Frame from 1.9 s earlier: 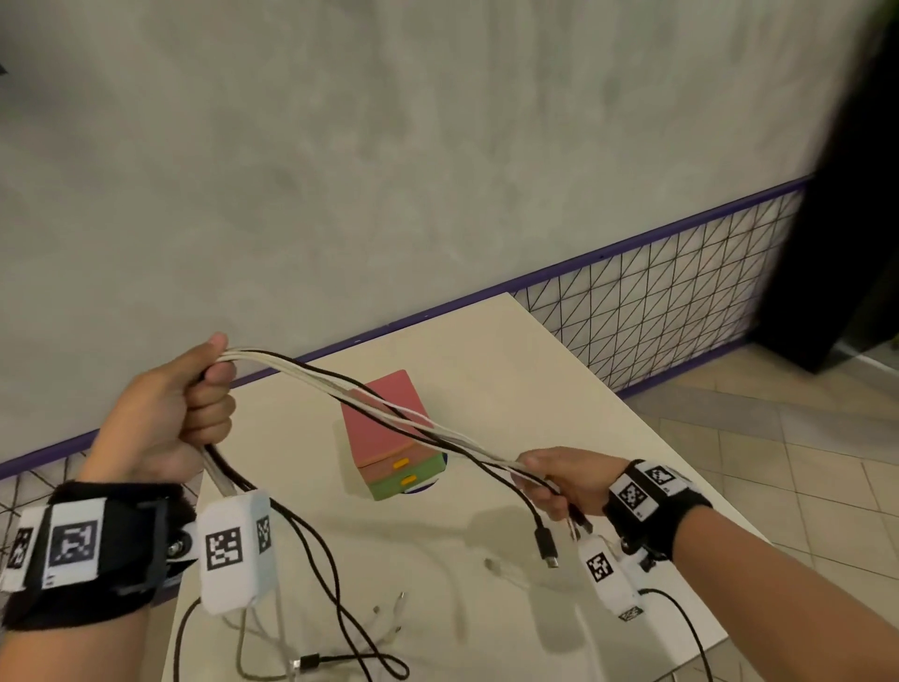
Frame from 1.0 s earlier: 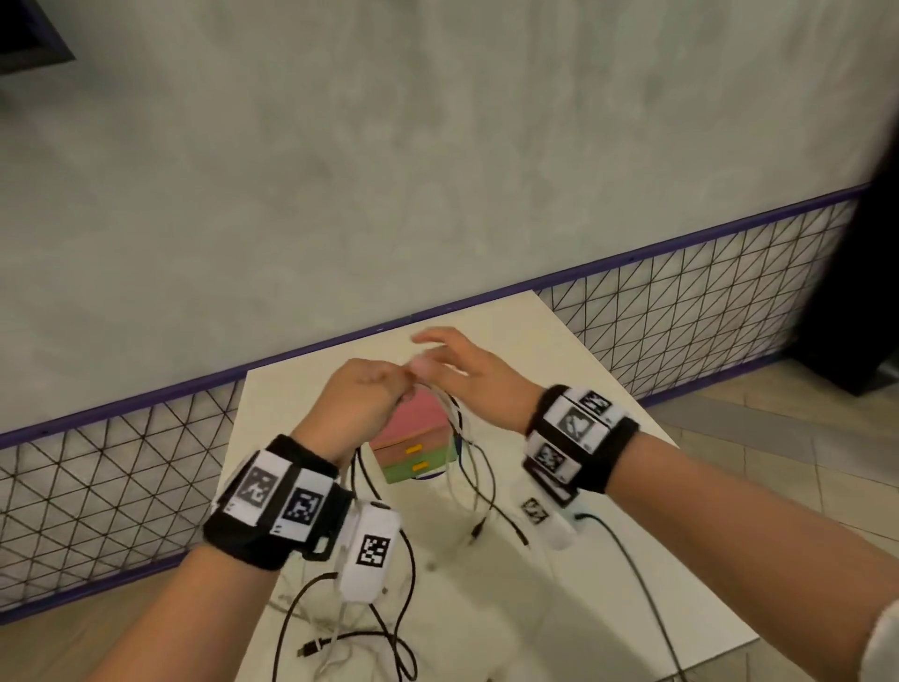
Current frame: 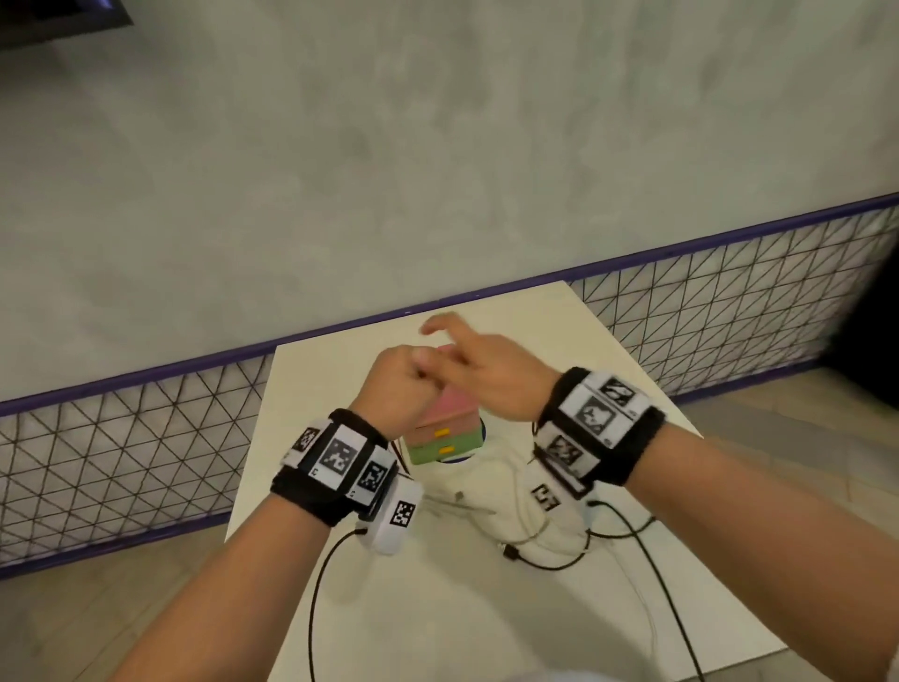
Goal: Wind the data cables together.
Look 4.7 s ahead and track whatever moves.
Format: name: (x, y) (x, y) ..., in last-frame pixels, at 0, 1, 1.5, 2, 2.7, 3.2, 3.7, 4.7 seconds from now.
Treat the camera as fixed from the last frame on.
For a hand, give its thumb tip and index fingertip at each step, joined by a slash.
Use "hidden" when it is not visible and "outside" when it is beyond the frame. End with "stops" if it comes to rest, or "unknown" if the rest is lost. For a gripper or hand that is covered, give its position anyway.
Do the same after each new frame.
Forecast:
bundle of black and white data cables: (485, 506) (479, 323) (491, 420) (540, 448) (456, 414) (467, 404) (483, 473) (435, 447)
left hand: (440, 360)/(444, 388) (406, 467)/(390, 510) (397, 441)/(401, 439) (438, 447)/(430, 466) (386, 425)/(362, 457) (420, 434)/(418, 457) (431, 347)/(432, 404) (413, 364)/(395, 374)
right hand: (421, 349)/(426, 341) (548, 238)/(579, 264) (450, 487)/(443, 462) (429, 520)/(429, 520) (440, 458)/(442, 421) (435, 388)/(486, 389) (425, 406)/(455, 411) (394, 477)/(429, 492)

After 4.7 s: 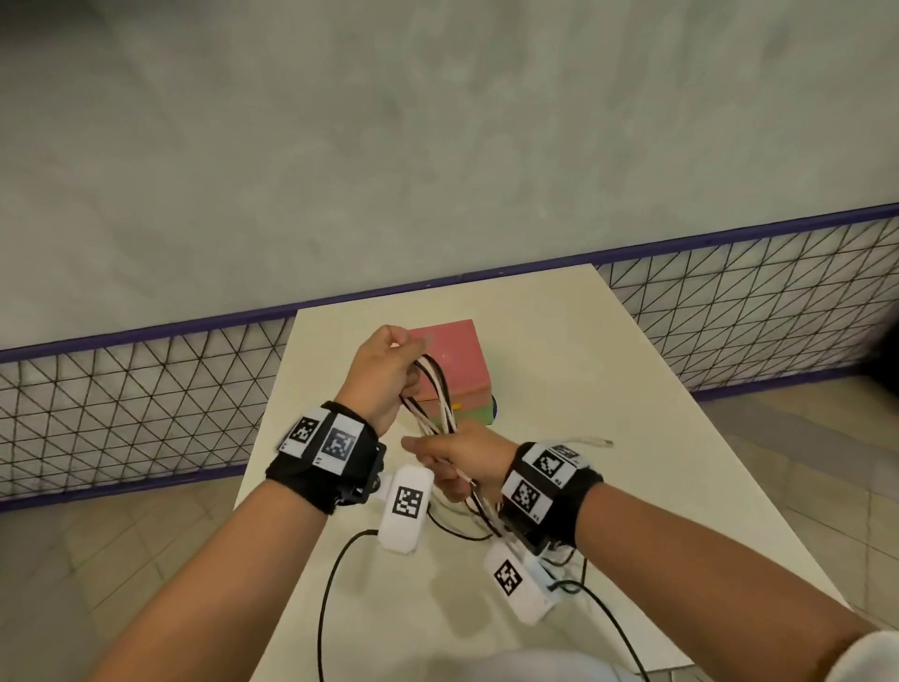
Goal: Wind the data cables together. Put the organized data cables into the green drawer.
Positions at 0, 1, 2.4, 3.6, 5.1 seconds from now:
bundle of black and white data cables: (442, 419) (465, 462) (454, 430) (456, 409) (443, 452)
left hand: (427, 335)/(408, 344) (468, 395)/(468, 412) (469, 387)/(474, 427) (505, 412)/(496, 397) (466, 430)/(464, 440)
right hand: (401, 445)/(434, 462) (399, 380)/(406, 322) (427, 372)/(460, 365) (432, 335)/(455, 332) (432, 448)/(445, 412)

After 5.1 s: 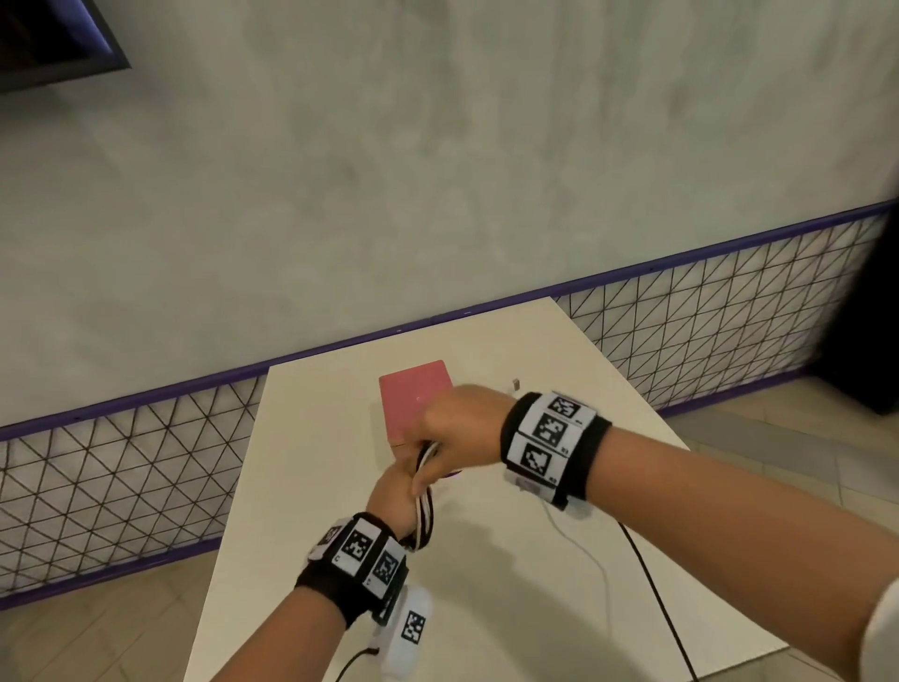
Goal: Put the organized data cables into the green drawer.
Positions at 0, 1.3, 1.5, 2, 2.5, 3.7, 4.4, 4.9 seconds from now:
bundle of black and white data cables: (423, 492) (448, 462) (448, 464) (383, 419) (369, 430) (429, 501) (442, 453) (430, 463)
left hand: (443, 468)/(443, 479) (487, 449)/(485, 423) (480, 445)/(484, 426) (411, 382)/(412, 397) (394, 399)/(388, 411) (473, 488)/(459, 497) (473, 439)/(480, 420) (462, 434)/(460, 431)
right hand: (410, 489)/(420, 452) (412, 396)/(416, 381) (404, 391)/(418, 376) (448, 450)/(442, 481) (455, 523)/(449, 538) (392, 417)/(391, 436) (399, 389)/(412, 393) (426, 379)/(402, 403)

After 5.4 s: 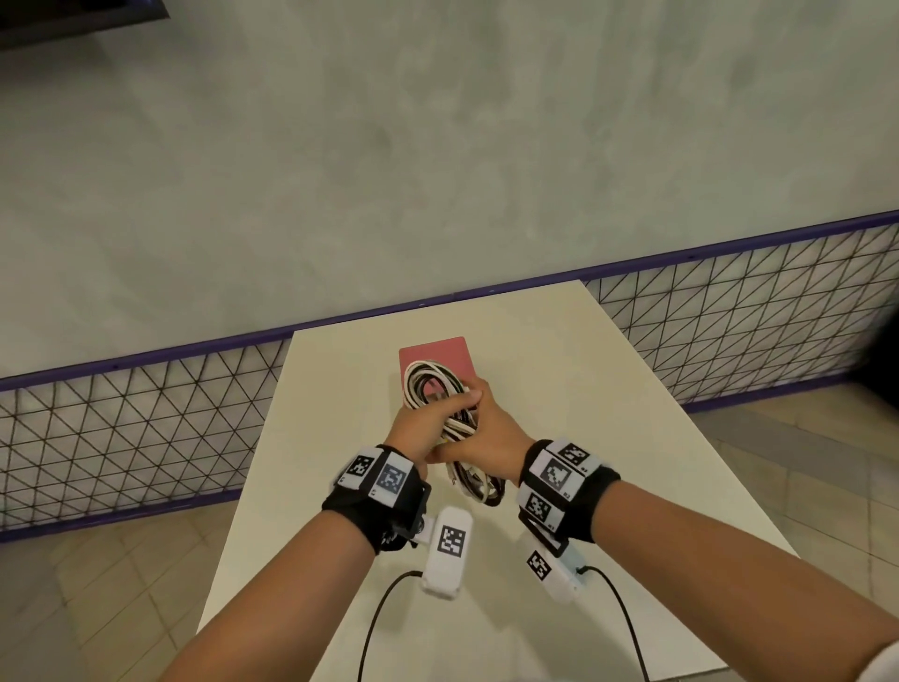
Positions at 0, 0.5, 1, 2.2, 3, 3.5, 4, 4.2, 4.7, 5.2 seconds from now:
bundle of black and white data cables: (451, 426) (460, 436) (475, 390) (467, 387) (481, 469) (460, 476) (444, 455) (448, 453) (453, 462) (448, 454)
green drawer with yellow handle: (458, 434) (458, 434) (458, 434) (457, 464) (440, 464) (440, 464) (440, 464) (440, 464) (453, 473) (447, 464)
left hand: (476, 390)/(471, 388) (479, 386)/(473, 400) (454, 464)/(451, 470) (471, 505)/(468, 514) (423, 393)/(421, 372) (429, 405)/(428, 385) stops
right hand: (428, 456)/(452, 382) (443, 441)/(447, 414) (463, 401)/(467, 385) (454, 390)/(463, 378) (469, 487)/(472, 480) (447, 481)/(455, 476) (436, 445)/(450, 448) (438, 462)/(462, 428) (463, 507)/(472, 502) (449, 497)/(459, 481)

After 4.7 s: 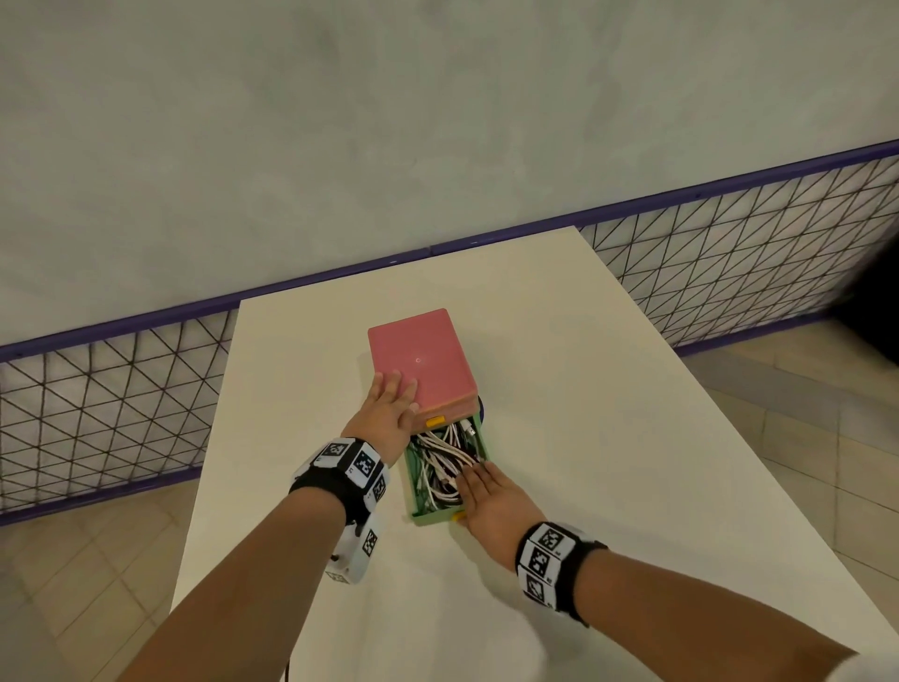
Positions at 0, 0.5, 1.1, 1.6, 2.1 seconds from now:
bundle of black and white data cables: (444, 464) (438, 454) (433, 442) (444, 430) hidden
green drawer with yellow handle: (445, 480) (438, 468) (437, 456) (445, 442) (444, 430)
right hand: (460, 521)/(468, 507) (442, 506)/(452, 482) (457, 480)/(447, 444) (456, 460)/(443, 465) (442, 441)/(435, 453)

